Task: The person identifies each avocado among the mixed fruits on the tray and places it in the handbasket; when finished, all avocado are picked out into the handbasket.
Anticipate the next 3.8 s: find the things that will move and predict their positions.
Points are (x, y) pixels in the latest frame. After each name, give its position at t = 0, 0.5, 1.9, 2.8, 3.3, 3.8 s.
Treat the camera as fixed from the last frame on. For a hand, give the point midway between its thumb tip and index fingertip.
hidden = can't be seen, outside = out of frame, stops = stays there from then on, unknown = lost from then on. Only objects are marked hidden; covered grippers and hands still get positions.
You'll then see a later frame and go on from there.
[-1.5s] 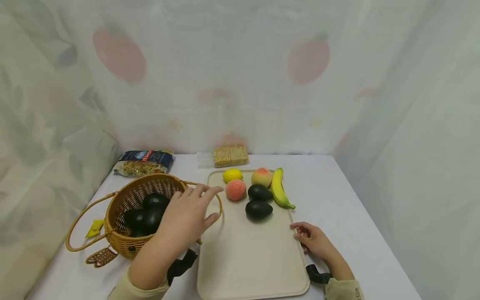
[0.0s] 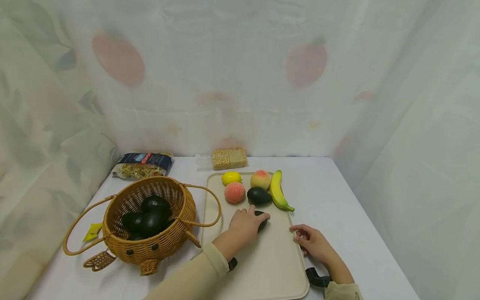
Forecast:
dark green avocado: (257, 220) (244, 227) (163, 206) (141, 211) (126, 218) hidden
left hand: (257, 227) (247, 231) (166, 203) (143, 206) (137, 208) (157, 197)

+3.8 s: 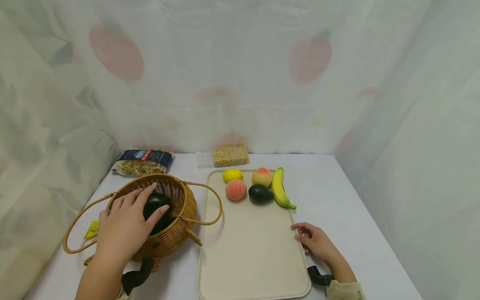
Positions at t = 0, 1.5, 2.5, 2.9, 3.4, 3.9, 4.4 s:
dark green avocado: (260, 193) (262, 194) (261, 201) (252, 190) (193, 183) (144, 199) (141, 213)
left hand: (157, 195) (260, 198) (260, 208) (255, 197) (199, 189) (149, 203) (143, 213)

